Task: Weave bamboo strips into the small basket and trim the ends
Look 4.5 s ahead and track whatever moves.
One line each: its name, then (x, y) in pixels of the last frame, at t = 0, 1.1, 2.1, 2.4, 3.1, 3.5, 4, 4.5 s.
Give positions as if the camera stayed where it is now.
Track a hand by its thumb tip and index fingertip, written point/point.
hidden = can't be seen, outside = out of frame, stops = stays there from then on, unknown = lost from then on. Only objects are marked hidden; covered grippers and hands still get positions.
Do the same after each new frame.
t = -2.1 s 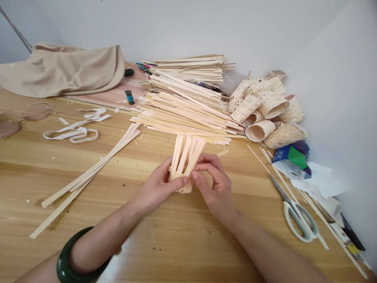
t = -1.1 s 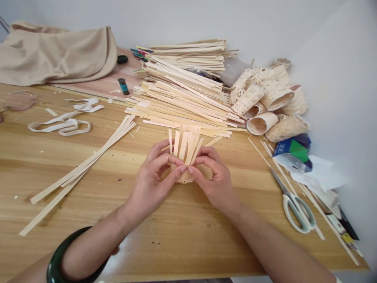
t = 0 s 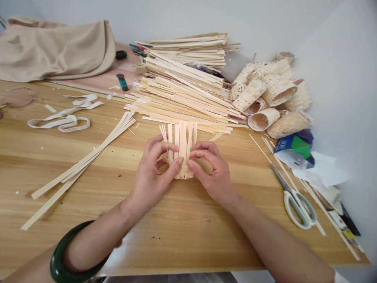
flat bamboo weaving strip: (216, 138) (211, 137) (208, 138) (213, 140) (226, 143) (225, 144) (229, 147) (218, 158)
left hand: (184, 159)/(178, 151) (181, 155)/(179, 152) (184, 159)/(183, 161) (184, 160)/(178, 134) (184, 168)/(185, 149) (186, 167)/(181, 137) (194, 173)/(192, 153) (188, 165)/(188, 154)
right hand: (190, 160)/(189, 161) (192, 160)/(192, 162) (188, 166)/(189, 168) (192, 159)/(193, 161) (193, 160)/(194, 152) (185, 172)/(185, 159) (192, 162)/(191, 168) (205, 158)/(202, 154)

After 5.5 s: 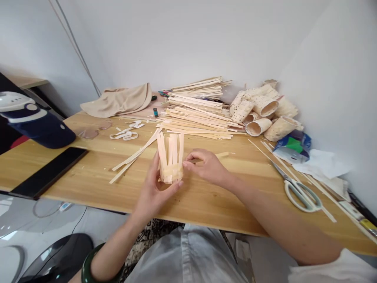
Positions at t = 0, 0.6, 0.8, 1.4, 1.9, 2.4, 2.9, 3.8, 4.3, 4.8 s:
small unfinished bamboo basket: (171, 163) (173, 183) (172, 182) (169, 182) (170, 178) (167, 181) (170, 197) (166, 199) (169, 202) (172, 203)
flat bamboo weaving strip: (217, 156) (220, 169) (214, 169) (209, 163) (210, 155) (211, 171) (247, 251) (227, 201) (236, 211) (242, 215)
left hand: (183, 177)/(160, 148) (176, 202)/(170, 180) (174, 202)/(167, 180) (168, 201)/(162, 180) (165, 183)/(161, 174) (169, 182)/(152, 165) (181, 205)/(170, 177) (175, 204)/(164, 182) (179, 211)/(170, 185) (178, 210)/(174, 189)
right hand: (184, 164)/(187, 169) (180, 192)/(179, 176) (176, 199)/(176, 177) (188, 197)/(186, 184) (181, 196)/(178, 181) (182, 199)/(176, 187) (185, 211)/(172, 203) (175, 210)/(169, 188) (173, 225)/(169, 204) (179, 217)/(177, 212)

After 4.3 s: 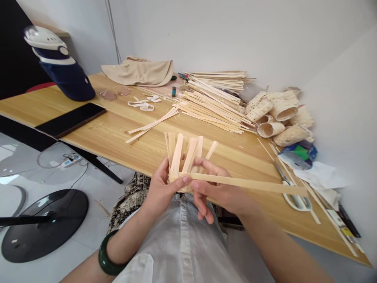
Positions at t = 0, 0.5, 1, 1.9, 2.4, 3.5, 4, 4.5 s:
small unfinished bamboo basket: (182, 167) (184, 167) (194, 173) (188, 168) (187, 158) (189, 162) (187, 165) (181, 161)
flat bamboo weaving strip: (244, 183) (249, 187) (279, 194) (231, 179) (234, 151) hidden (227, 169) (229, 171)
left hand: (191, 174)/(183, 155) (192, 172)/(187, 158) (198, 176)/(199, 167) (190, 169)/(187, 160) (186, 163)/(172, 144) (192, 187)/(185, 157) (188, 186)/(182, 164) (186, 167)/(183, 154)
right hand: (186, 182)/(181, 169) (189, 180)/(187, 177) (201, 185)/(196, 184) (199, 176)/(197, 171) (188, 180)/(202, 161) (194, 179)/(202, 161) (189, 181)/(196, 165) (183, 177)/(187, 162)

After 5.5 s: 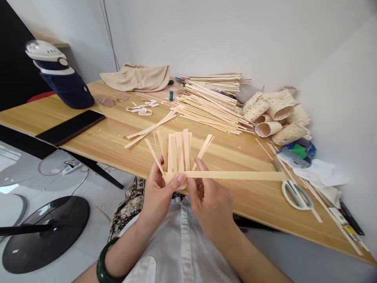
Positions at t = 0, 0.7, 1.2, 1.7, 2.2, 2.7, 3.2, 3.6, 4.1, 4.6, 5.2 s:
small unfinished bamboo basket: (178, 165) (181, 169) (188, 172) (194, 177) (189, 173) (182, 172) (177, 164) (181, 164) (183, 173) stops
flat bamboo weaving strip: (233, 175) (236, 190) (248, 231) (251, 236) (239, 195) (230, 190) (212, 166) (215, 157) (186, 163) (215, 190) (219, 219)
left hand: (186, 172)/(174, 158) (189, 171)/(190, 170) (196, 175)/(195, 196) (199, 178)/(198, 185) (196, 171)/(193, 172) (191, 172)/(187, 174) (178, 162)/(178, 158) (177, 161)/(182, 160) (179, 164)/(187, 167) (184, 170)/(188, 178) (185, 176)/(187, 159)
right hand: (190, 177)/(191, 159) (184, 179)/(190, 181) (194, 188)/(192, 189) (203, 197)/(195, 194) (201, 190)/(193, 179) (194, 185)/(189, 183) (198, 184)/(195, 177) (186, 181)/(193, 169) (177, 189)/(186, 172) (177, 198)/(188, 176) (193, 188)/(184, 178)

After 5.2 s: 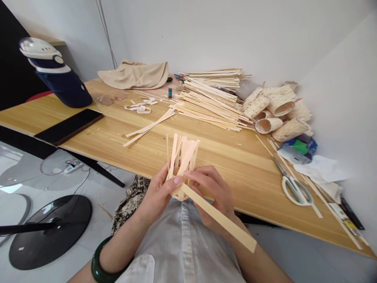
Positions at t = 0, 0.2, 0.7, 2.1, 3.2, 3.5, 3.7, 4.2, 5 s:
small unfinished bamboo basket: (181, 173) (180, 172) (178, 171) (185, 178) (179, 175) (181, 176) (183, 179) (188, 163) (186, 162)
flat bamboo weaving strip: (218, 216) (218, 209) (223, 221) (214, 213) (213, 180) (210, 179) (210, 180) (216, 169) (216, 164)
left hand: (184, 173)/(187, 156) (186, 176)/(181, 155) (188, 184)/(176, 157) (186, 180)/(192, 171) (186, 174)/(184, 166) (182, 170)/(185, 169) (186, 177)/(187, 162) (192, 183)/(177, 150) unknown
right hand: (192, 186)/(183, 175) (194, 180)/(185, 173) (185, 184)/(179, 174) (189, 194)/(186, 191) (200, 186)/(200, 183) (194, 173)/(194, 177) (199, 176)/(198, 186) (205, 162)/(196, 165) (201, 160)/(195, 164)

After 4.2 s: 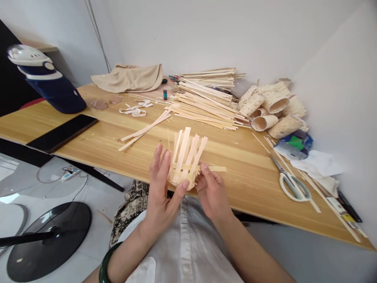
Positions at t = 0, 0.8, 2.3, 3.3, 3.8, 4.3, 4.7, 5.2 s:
small unfinished bamboo basket: (184, 165) (182, 164) (169, 168) (171, 170) (174, 171) (172, 172) (161, 166) (182, 174)
white-handled scissors: (289, 182) (289, 182) (290, 172) (204, 196) (204, 196) (270, 168) (277, 173) (277, 173)
flat bamboo weaving strip: (212, 169) (212, 164) (176, 133) (201, 161) (196, 159) (191, 158) hidden hidden
right hand: (201, 163)/(192, 166) (196, 160)/(191, 165) (286, 176)/(287, 168) (189, 209)/(188, 186) (193, 197)/(193, 190) (276, 169)/(272, 168) (184, 171)/(182, 156) (230, 193)/(226, 183)

